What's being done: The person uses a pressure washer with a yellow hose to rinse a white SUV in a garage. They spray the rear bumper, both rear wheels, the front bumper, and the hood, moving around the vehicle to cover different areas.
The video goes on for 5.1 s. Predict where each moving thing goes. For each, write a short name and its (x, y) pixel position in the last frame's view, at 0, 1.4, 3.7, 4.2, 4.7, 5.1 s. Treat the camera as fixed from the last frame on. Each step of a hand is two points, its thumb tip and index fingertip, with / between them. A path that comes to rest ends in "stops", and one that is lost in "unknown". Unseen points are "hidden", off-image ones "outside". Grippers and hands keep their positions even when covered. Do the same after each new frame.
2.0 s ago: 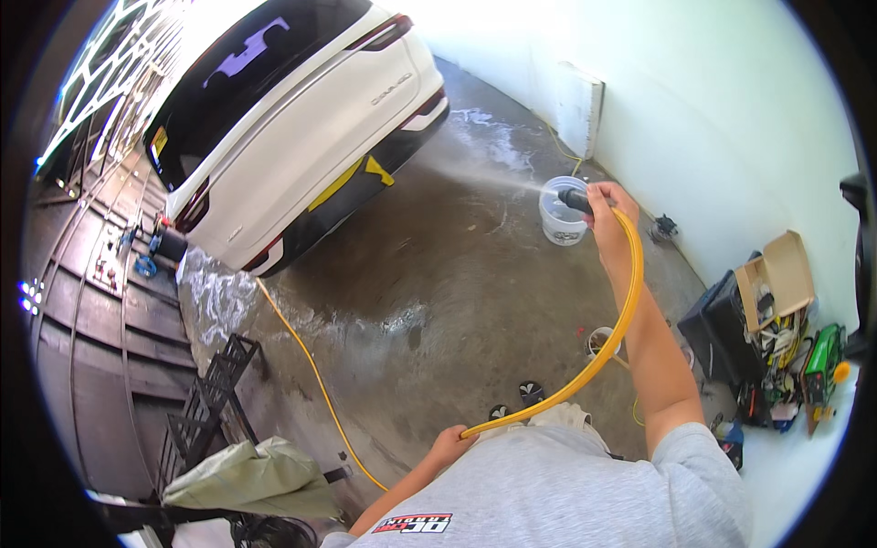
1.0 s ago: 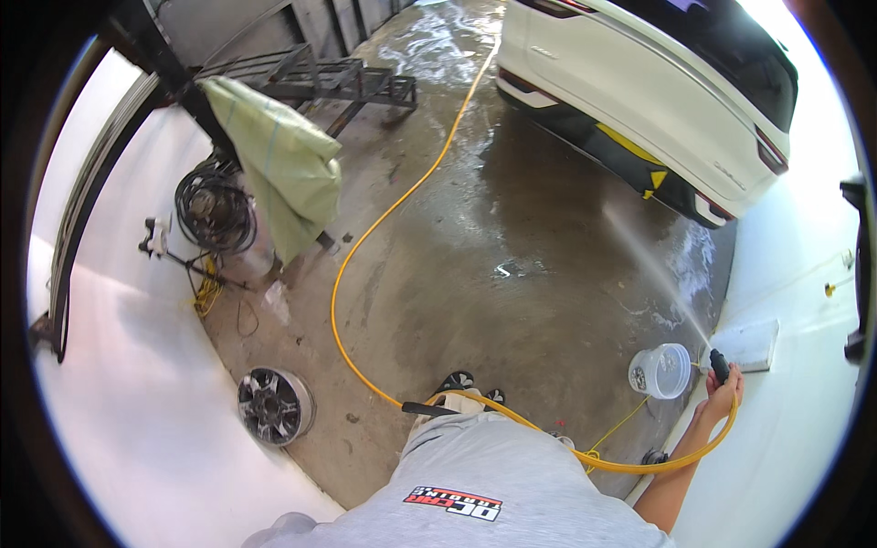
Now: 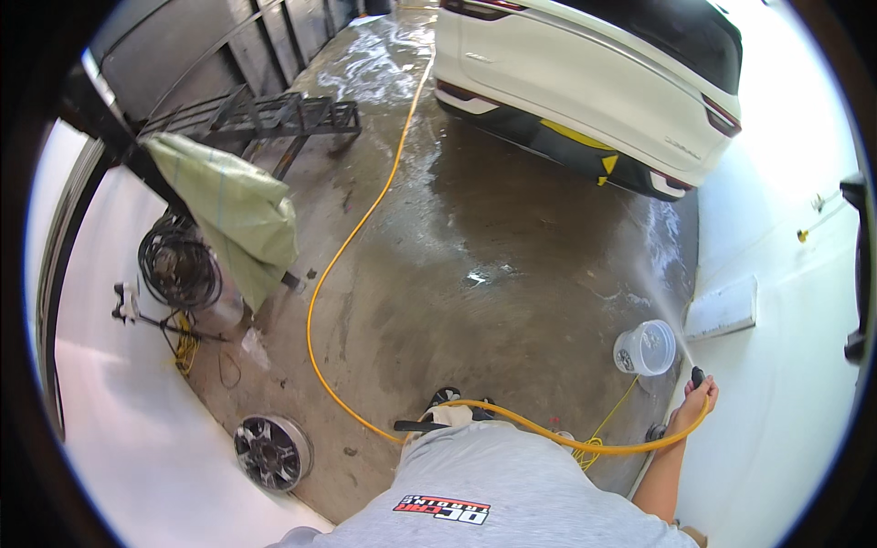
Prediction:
yellow hose with black spray nozzle: (617, 451) (591, 472) (660, 513) (689, 528) (738, 519) (763, 512)
left hand: (365, 479)/(362, 479) (455, 425)/(464, 413) (487, 417)/(461, 402) (546, 430)/(513, 413) (580, 440)/(551, 420) (599, 433)/(572, 418)
right hand: (712, 377)/(705, 376) (700, 385)/(693, 383) (783, 399)/(786, 391) (802, 403)/(805, 397) (846, 361)/(847, 353) unknown

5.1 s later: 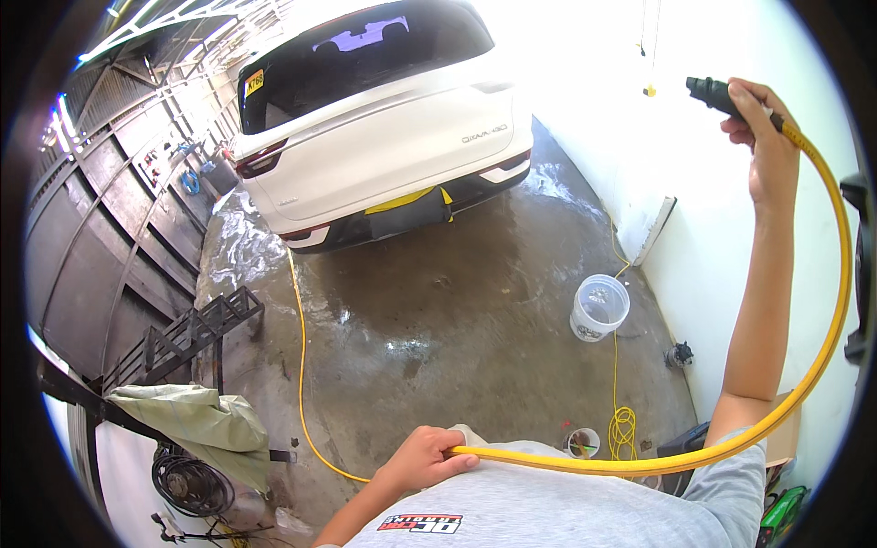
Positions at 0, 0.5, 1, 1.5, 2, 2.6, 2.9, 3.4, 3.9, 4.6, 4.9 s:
yellow hose with black spray nozzle: (747, 438) (727, 356) (639, 256) (635, 240) (653, 161) (658, 96) (634, 110) (578, 174) (454, 280) (299, 284) (247, 273)
left hand: (478, 460)/(456, 458) (478, 414)/(462, 418) (473, 312)/(455, 328) (493, 250)/(471, 259) (546, 186)/(532, 195) (580, 152)/(569, 162) (566, 169)/(555, 188) (512, 273)/(506, 299) (390, 447)/(394, 478) (272, 403)/(269, 416) (265, 368)/(265, 379)
right hand: (737, 93)/(733, 84) (656, 18)/(660, 28) (648, 129)/(650, 137) (660, 177)/(660, 180) (648, 116)/(647, 120) (620, 64)/(621, 69) (587, 86)/(588, 90) (523, 140)/(522, 141) (402, 213)/(402, 209) (282, 218)/(284, 218) (236, 216)/(239, 216)

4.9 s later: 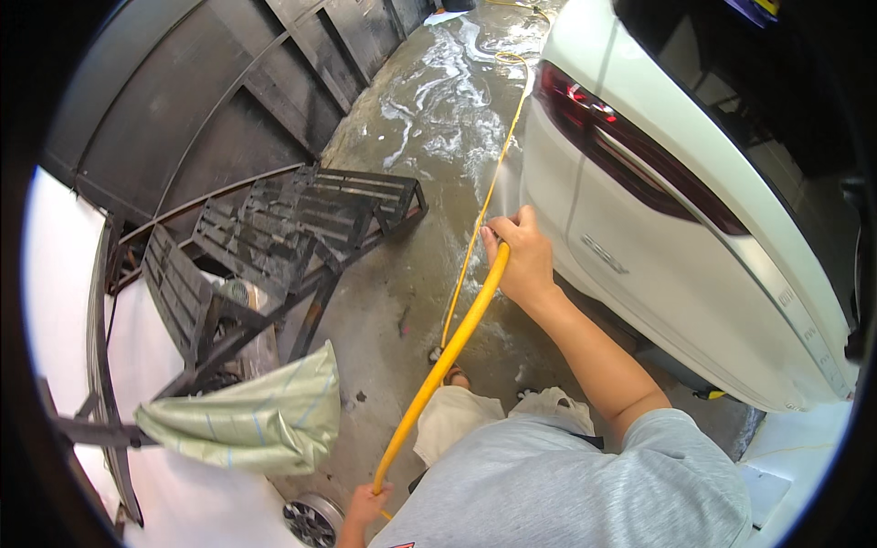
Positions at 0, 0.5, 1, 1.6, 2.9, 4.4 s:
yellow hose with black spray nozzle: (441, 367) (399, 220) (431, 94) (465, 47) (430, 46) (449, 48)
left hand: (392, 487)/(385, 499) (349, 335)/(344, 354) (383, 182)/(377, 196) (409, 56)/(397, 59) (437, 65)/(432, 67) (456, 70)/(450, 73)
right hand: (486, 232)/(492, 233) (465, 122)/(473, 123) (497, 56)/(502, 60) (521, 30)/(524, 29) (465, 62)/(465, 64) (476, 83)/(472, 84)

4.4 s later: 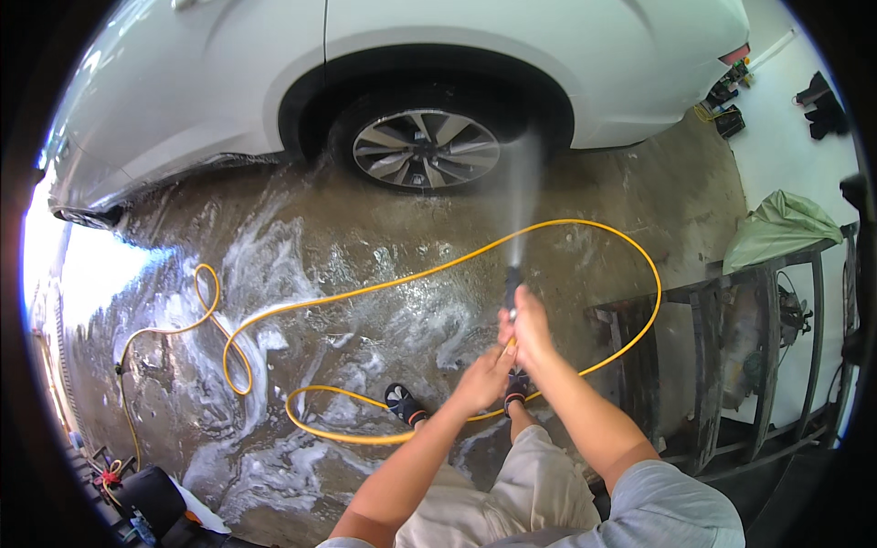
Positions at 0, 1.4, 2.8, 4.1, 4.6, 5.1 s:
yellow hose with black spray nozzle: (411, 436) (459, 270) (414, 235) (427, 253) (435, 261) (440, 267)
left hand: (511, 348)/(506, 367) (395, 252)/(361, 236) (366, 208)/(341, 213) (388, 226)/(363, 229) (395, 229)/(368, 234) (402, 233)/(377, 236)
right hand: (522, 284)/(514, 298) (532, 184)/(521, 191) (515, 161)/(508, 166) (465, 139)/(470, 133) (490, 152)/(480, 150) (490, 161)/(481, 160)

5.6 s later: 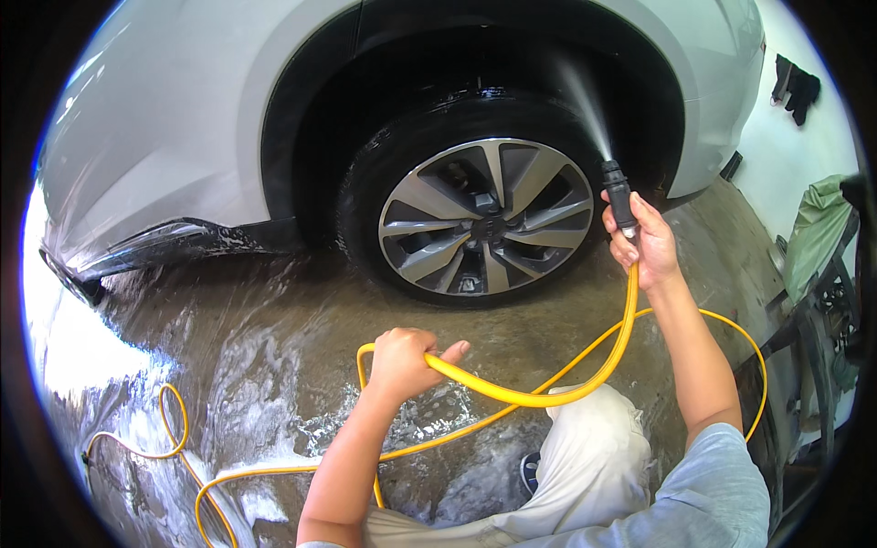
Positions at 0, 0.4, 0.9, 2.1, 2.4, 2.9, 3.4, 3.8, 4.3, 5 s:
yellow hose with black spray nozzle: (562, 399) (559, 397) (559, 378) (566, 342) (581, 382) (592, 393) (559, 397) (540, 386) (535, 384) (585, 383)
left hand: (465, 351)/(420, 364) (463, 351)/(418, 366) (465, 349)/(417, 364) (433, 337)/(387, 355) (474, 376)/(424, 365) (502, 392)/(470, 367) (456, 394)/(396, 354) (467, 387)/(402, 352) (443, 382)/(395, 342) (555, 405)/(537, 387)
right hand: (637, 192)/(609, 194) (576, 175)/(552, 186) (519, 171)/(524, 194) (525, 88)/(523, 114) (645, 155)/(625, 169) (666, 239)/(652, 251) (647, 171)/(625, 180) (637, 259)/(623, 267) (656, 218)/(637, 228) (629, 285)/(623, 293)

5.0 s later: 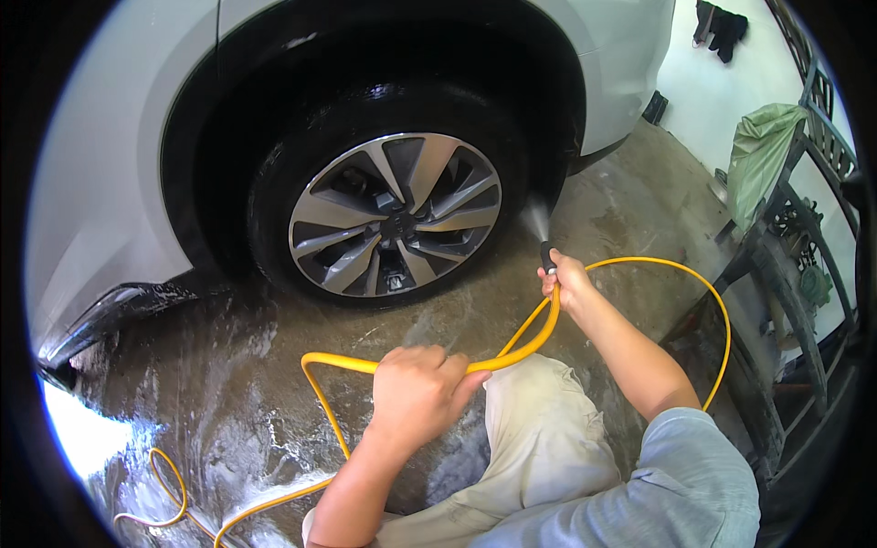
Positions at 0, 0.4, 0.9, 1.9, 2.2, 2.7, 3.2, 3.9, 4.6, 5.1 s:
yellow hose with black spray nozzle: (521, 353) (513, 291) (547, 161) (558, 203) (512, 222) (577, 203) (522, 164) (480, 145) (492, 149) (419, 146)
left hand: (482, 385)/(459, 370) (452, 324)/(430, 325) (522, 189)/(491, 194) (531, 256)/(519, 237) (395, 317)/(381, 316) (514, 278)/(476, 295) (481, 237)/(461, 230) (432, 243)/(416, 240) (449, 248)/(431, 244) (399, 239)/(388, 245)
right hand: (553, 246)/(548, 255) (564, 212)/(551, 190) (518, 83)/(530, 74) (533, 102)/(531, 102) (534, 108)/(533, 109) (461, 52)/(454, 52) (417, 27)/(408, 25) (387, 12)/(381, 8) (382, 12)/(377, 9) (386, 7)/(382, 3)

